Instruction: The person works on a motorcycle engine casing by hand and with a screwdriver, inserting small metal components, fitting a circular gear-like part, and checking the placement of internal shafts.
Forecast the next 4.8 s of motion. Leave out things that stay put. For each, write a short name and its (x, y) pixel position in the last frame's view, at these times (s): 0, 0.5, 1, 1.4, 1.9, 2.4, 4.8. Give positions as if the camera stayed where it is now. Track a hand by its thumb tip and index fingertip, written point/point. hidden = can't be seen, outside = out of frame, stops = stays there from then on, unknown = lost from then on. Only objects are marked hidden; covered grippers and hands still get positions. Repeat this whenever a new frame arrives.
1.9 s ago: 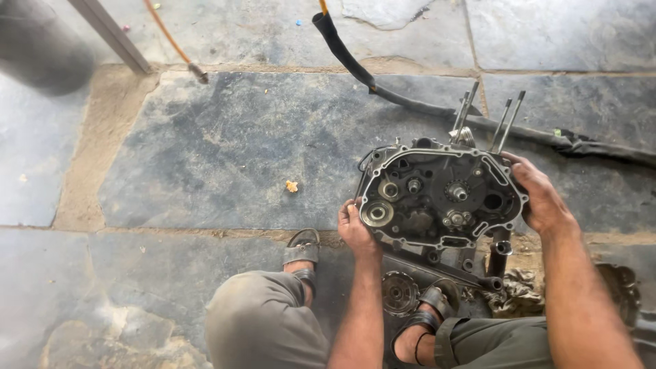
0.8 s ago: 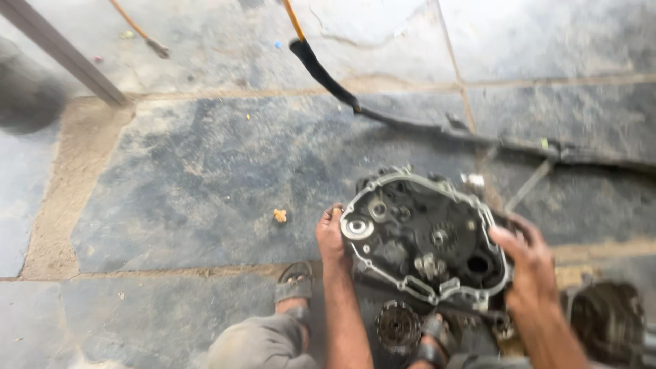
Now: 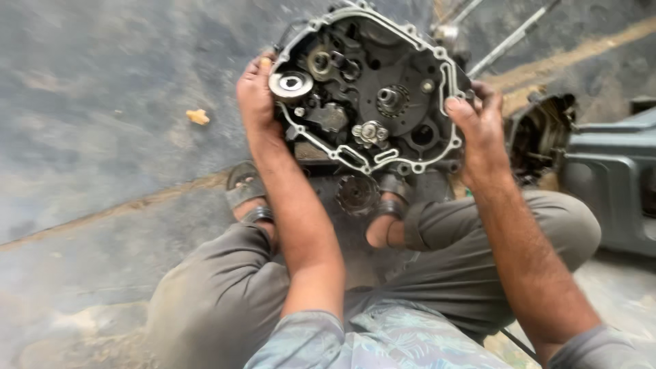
motorcycle engine casing: (369, 92) (363, 88) (359, 91) (338, 92) (391, 81) (394, 73) (388, 97)
left hand: (266, 66)/(273, 66) (266, 69)/(274, 67) (261, 71)/(273, 70) (252, 66)/(265, 60) (313, 27)/(318, 39) (305, 26)/(309, 29) (345, 4)/(339, 7)
right hand: (454, 110)/(474, 91) (454, 89)/(462, 80) (378, 13)/(368, 58) (351, 56)/(383, 94) (453, 55)/(453, 94) (463, 46)/(457, 90) (404, 101)/(394, 124)

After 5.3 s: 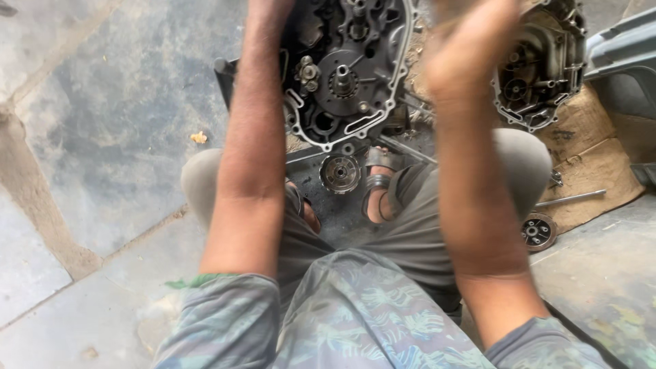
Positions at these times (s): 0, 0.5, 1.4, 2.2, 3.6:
motorcycle engine casing: (297, 65) (274, 89) (304, 37) (309, 4) (294, 39)

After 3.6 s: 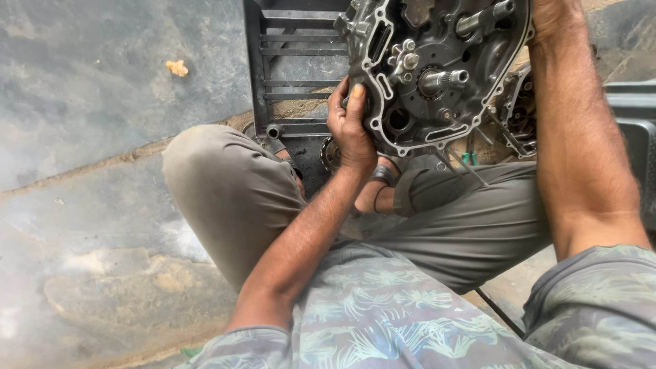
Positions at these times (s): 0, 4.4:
motorcycle engine casing: (436, 56) (401, 54)
left hand: (356, 89)/(354, 75) (371, 50)/(353, 14)
right hand: outside (461, 29)/(449, 28)

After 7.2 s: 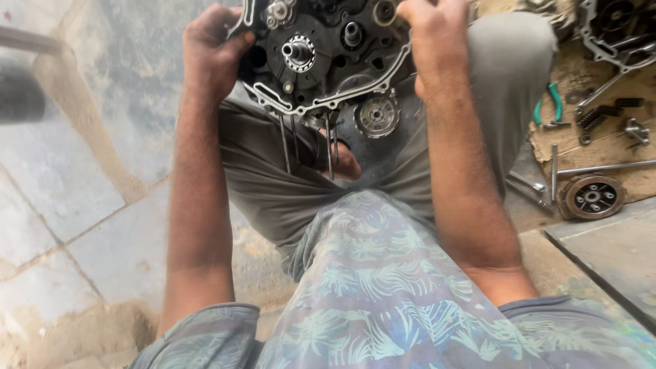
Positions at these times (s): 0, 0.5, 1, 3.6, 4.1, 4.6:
motorcycle engine casing: (323, 41) outside (331, 26) hidden hidden (347, 70)
left hand: (253, 36)/(248, 23) (240, 13)/outside (253, 29)/(251, 5) (313, 326)/(335, 324) (271, 253)/(285, 257) (279, 57)/(272, 54)
right hand: (403, 9)/(412, 6) outside outside unknown

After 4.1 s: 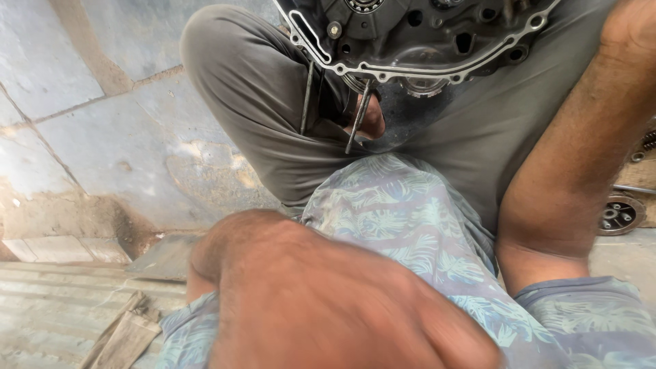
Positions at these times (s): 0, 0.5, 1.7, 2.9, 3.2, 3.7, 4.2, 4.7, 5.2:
motorcycle engine casing: hidden (425, 18) outside outside outside outside outside outside outside
left hand: (338, 258)/(350, 261) outside (352, 8)/outside (327, 8)/outside (328, 4)/outside (327, 0)/outside (342, 8)/outside (352, 3)/outside (329, 2)/outside

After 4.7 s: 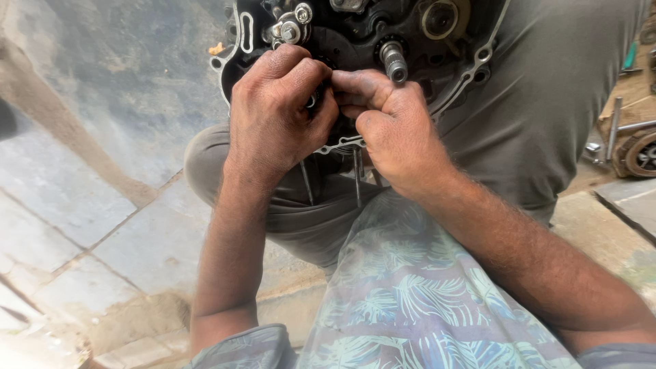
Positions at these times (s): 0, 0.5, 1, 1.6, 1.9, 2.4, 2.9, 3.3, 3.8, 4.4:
motorcycle engine casing: (357, 53) (356, 52) (361, 58) (362, 59) (364, 59) (353, 57) (363, 57) (371, 58) (365, 56) (374, 52)
left hand: (329, 92)/(324, 80) (309, 96)/(311, 83) (310, 102)/(310, 88) (316, 111)/(311, 85) (314, 109)/(315, 89) (308, 102)/(307, 90) (316, 102)/(313, 92) (318, 117)/(295, 82) (323, 99)/(315, 103) (336, 101)/(324, 104)
right hand: (359, 118)/(331, 79) (359, 146)/(329, 76) (349, 151)/(332, 74) (347, 142)/(334, 85) (347, 142)/(334, 89) (364, 152)/(346, 98) (353, 158)/(335, 83) (352, 155)/(331, 91) (356, 158)/(334, 95) (356, 155)/(346, 75)

